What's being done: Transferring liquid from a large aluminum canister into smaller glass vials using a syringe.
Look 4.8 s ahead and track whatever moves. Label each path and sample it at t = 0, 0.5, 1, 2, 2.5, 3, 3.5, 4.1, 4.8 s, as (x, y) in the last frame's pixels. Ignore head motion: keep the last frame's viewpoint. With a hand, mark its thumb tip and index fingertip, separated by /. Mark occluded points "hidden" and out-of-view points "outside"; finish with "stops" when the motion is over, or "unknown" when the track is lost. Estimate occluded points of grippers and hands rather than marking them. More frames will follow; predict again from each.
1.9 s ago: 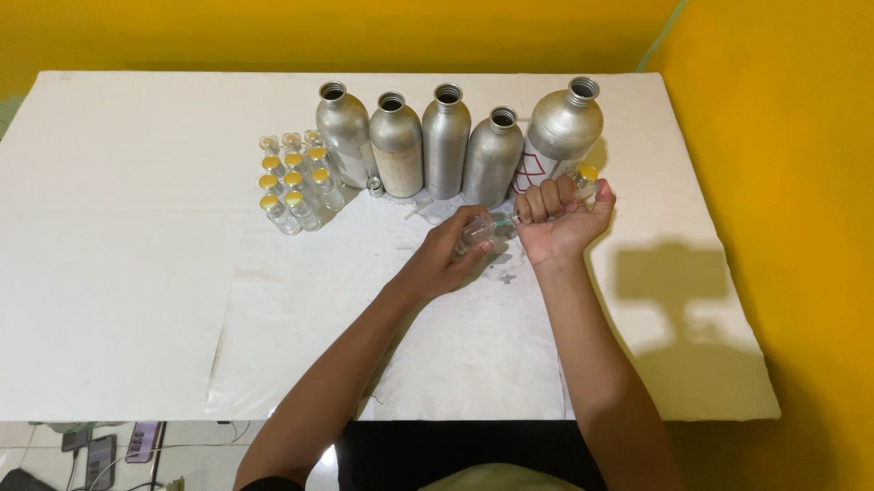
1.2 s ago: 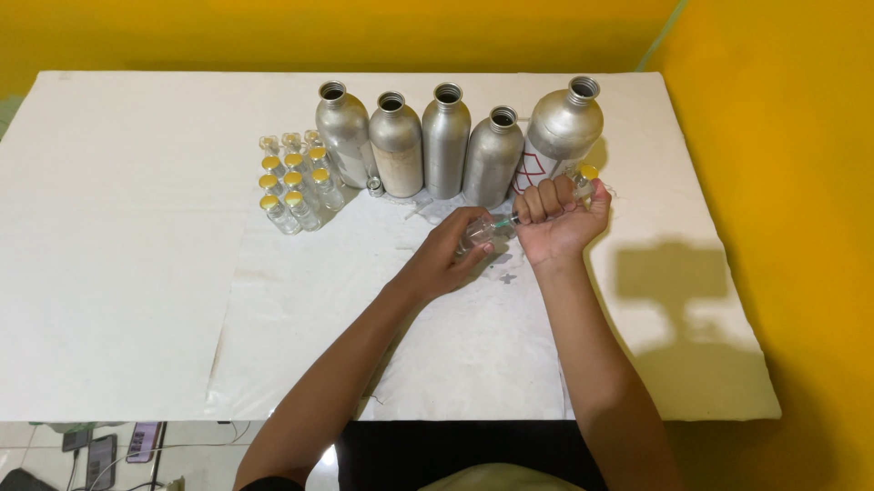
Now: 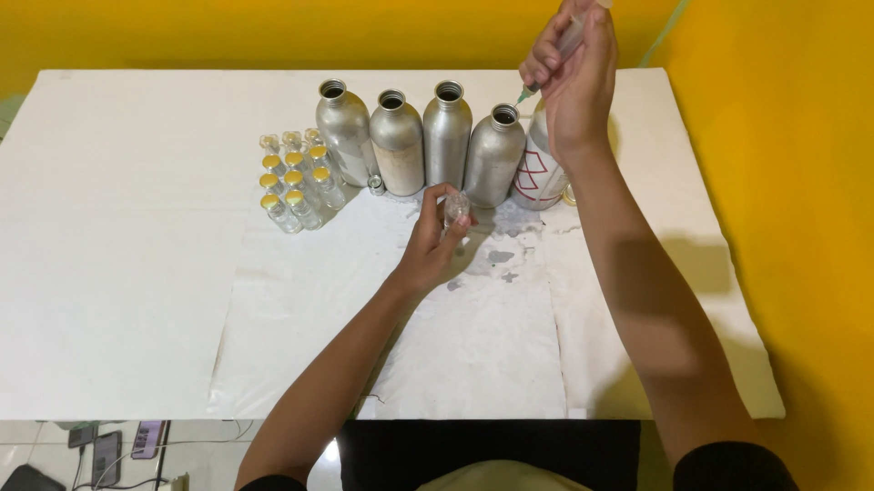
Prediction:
clear plastic syringe with green needle hub: (563, 48) (520, 75) (510, 82) (511, 84) (510, 76) stops
left hand: (465, 218)/(460, 190) (474, 226)/(473, 206) (474, 228)/(473, 209) stops
right hand: (604, 15)/(563, 30) (543, 40)/(507, 44) (519, 46)/(504, 59) (515, 43)/(497, 60) (516, 33)/(491, 44) (512, 27)/(502, 52) (523, 23)/(494, 41) (523, 26)/(505, 54) (520, 30)/(502, 58)

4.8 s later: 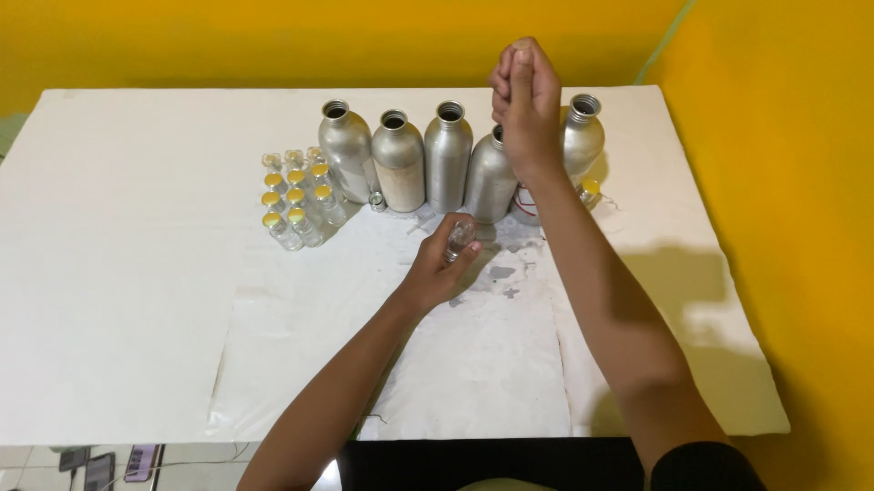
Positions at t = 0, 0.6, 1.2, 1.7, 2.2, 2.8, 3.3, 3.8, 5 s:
clear plastic syringe with green needle hub: (513, 93) (520, 98) (516, 97) (516, 95) (576, 74) (611, 152) (582, 190) (576, 196) (575, 232)
small uncapped clear glass vial: (459, 240) (463, 243) (464, 243) (464, 242) (460, 240) (466, 245) (467, 245) (469, 247) (481, 258)
left hand: (479, 246)/(477, 228) (481, 250)/(480, 229) (484, 249)/(484, 233) (483, 249)/(482, 232) (480, 247)/(478, 230) (485, 252)/(483, 231) (487, 253)/(485, 232) (490, 255)/(488, 234) (501, 268)/(506, 249)
right hand: (522, 50)/(504, 77) (536, 61)/(512, 78) (532, 67)/(503, 83) (533, 62)/(513, 81) (627, 54)/(586, 43) (683, 131)/(650, 110) (649, 173)/(618, 155) (636, 180)/(603, 167) (644, 207)/(600, 240)

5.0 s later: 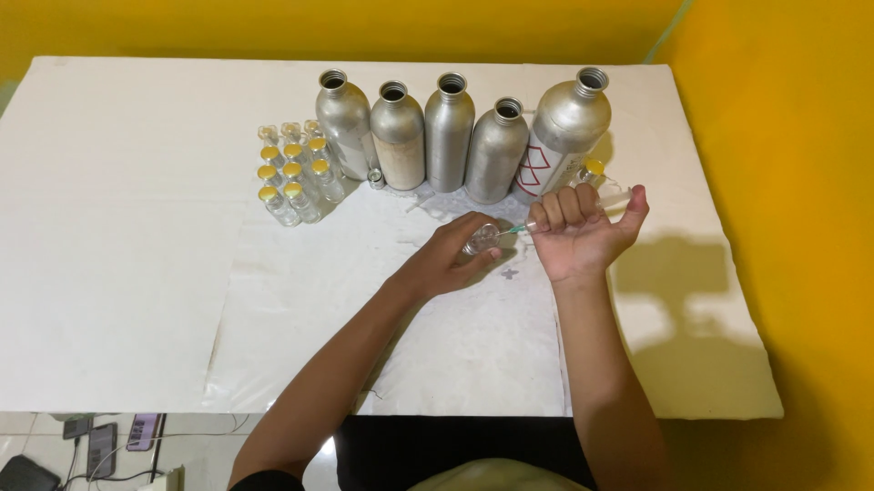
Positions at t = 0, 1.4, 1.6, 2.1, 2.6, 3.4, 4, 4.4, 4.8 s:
clear plastic syringe with green needle hub: (576, 215) (575, 218) (575, 218) (576, 217) (576, 216) (648, 95) (563, 30) (535, 53) (526, 58)
small uncapped clear glass vial: (479, 240) (480, 240) (481, 240) (482, 242) (483, 241) (471, 220) stops
left hand: (499, 251)/(505, 232) (497, 254)/(498, 227) (496, 252)/(499, 227) (492, 253)/(499, 234) (493, 250)/(499, 233) (483, 229)/(483, 210) stops
right hand: (649, 190)/(602, 224) (642, 195)/(606, 224) (639, 196)/(606, 224) (639, 196)/(606, 223) (639, 195)/(608, 223) (731, 68)/(673, 86) outside/(554, 1) (561, 7)/(525, 16) (538, 6)/(515, 29)

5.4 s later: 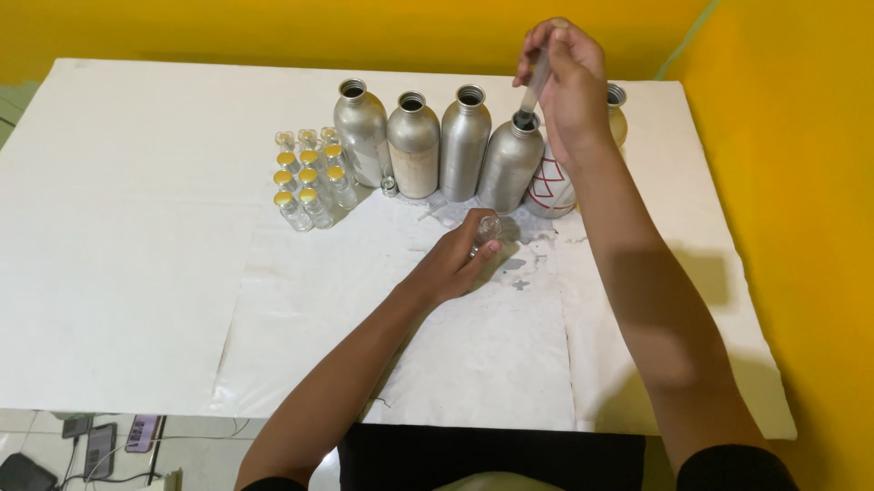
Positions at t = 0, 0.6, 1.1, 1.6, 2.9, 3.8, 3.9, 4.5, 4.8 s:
clear plastic syringe with green needle hub: (539, 76) (533, 80) (538, 77) (533, 78) (605, 126) (589, 178) (585, 180) (572, 203) (572, 206)
left hand: (495, 242)/(496, 220) (497, 246)/(498, 224) (496, 245)/(496, 225) (496, 244)/(498, 225) (495, 246)/(496, 224) (491, 241)/(494, 223) (493, 240)/(495, 222) (507, 258)/(506, 240) (510, 262)/(508, 250)
right hand: (553, 33)/(537, 43) (540, 36)/(520, 63) (556, 31)/(529, 56) (549, 30)/(529, 54) (664, 101)/(622, 96) (649, 160)/(616, 157) (643, 162)/(609, 157) (656, 171)/(592, 177) (638, 174)/(599, 197)

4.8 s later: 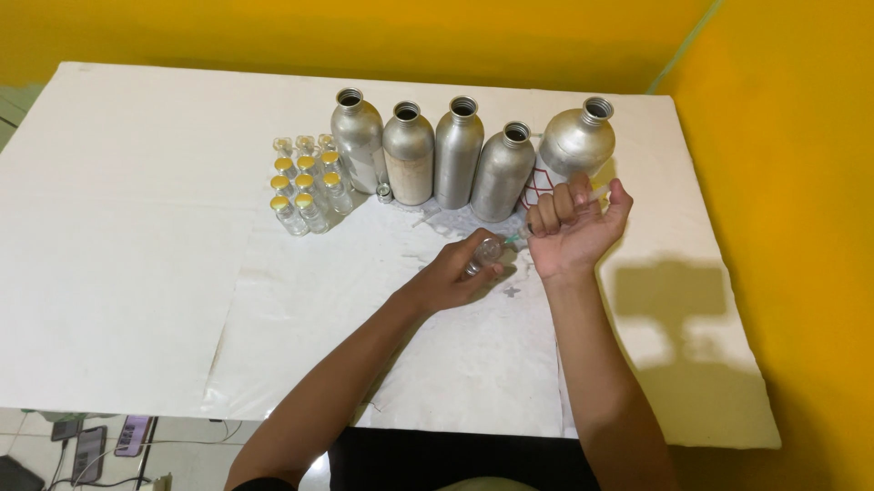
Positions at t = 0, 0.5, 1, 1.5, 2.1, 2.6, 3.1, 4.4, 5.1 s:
clear plastic syringe with green needle hub: (563, 214) (564, 216) (566, 217) (567, 220) (563, 220) (563, 220) (566, 219) (544, 95) (533, 106)
left hand: (501, 268)/(500, 256) (496, 270)/(495, 251) (494, 261)/(502, 248) (498, 264)/(505, 248) (503, 271)/(500, 243) (494, 266)/(500, 249) (498, 262)/(499, 243) (491, 265)/(490, 233) (494, 268)/(490, 238)
right hand: (628, 184)/(589, 206) (625, 190)/(592, 200) (628, 191)/(597, 198) (626, 195)/(598, 206) (620, 195)/(596, 207) (619, 195)/(597, 206) (624, 194)/(601, 204) (567, 64)/(536, 63) (547, 71)/(521, 84)

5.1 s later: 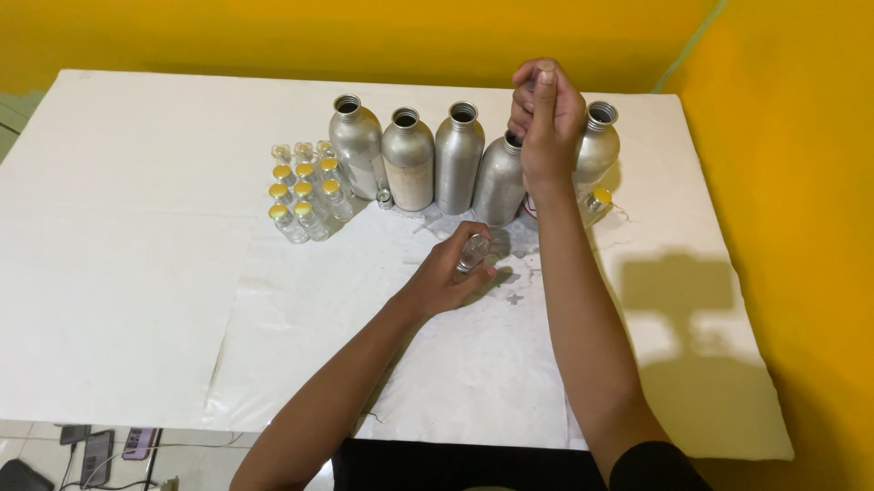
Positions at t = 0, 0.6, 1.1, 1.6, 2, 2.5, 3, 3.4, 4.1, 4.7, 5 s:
clear plastic syringe with green needle hub: (531, 106) (524, 102) (528, 103) (526, 101) (531, 98) (533, 98) (534, 99) (534, 97) (660, 104) (594, 209) (577, 213)
right hand: (544, 70)/(518, 84) (532, 67)/(512, 84) (540, 66)/(514, 88) (535, 65)/(514, 86) (542, 63)/(519, 87) (549, 60)/(527, 81) (554, 58)/(527, 82) (554, 61)/(529, 80) (742, 89)/(690, 77) (659, 195)/(629, 193) (643, 199)/(613, 196)

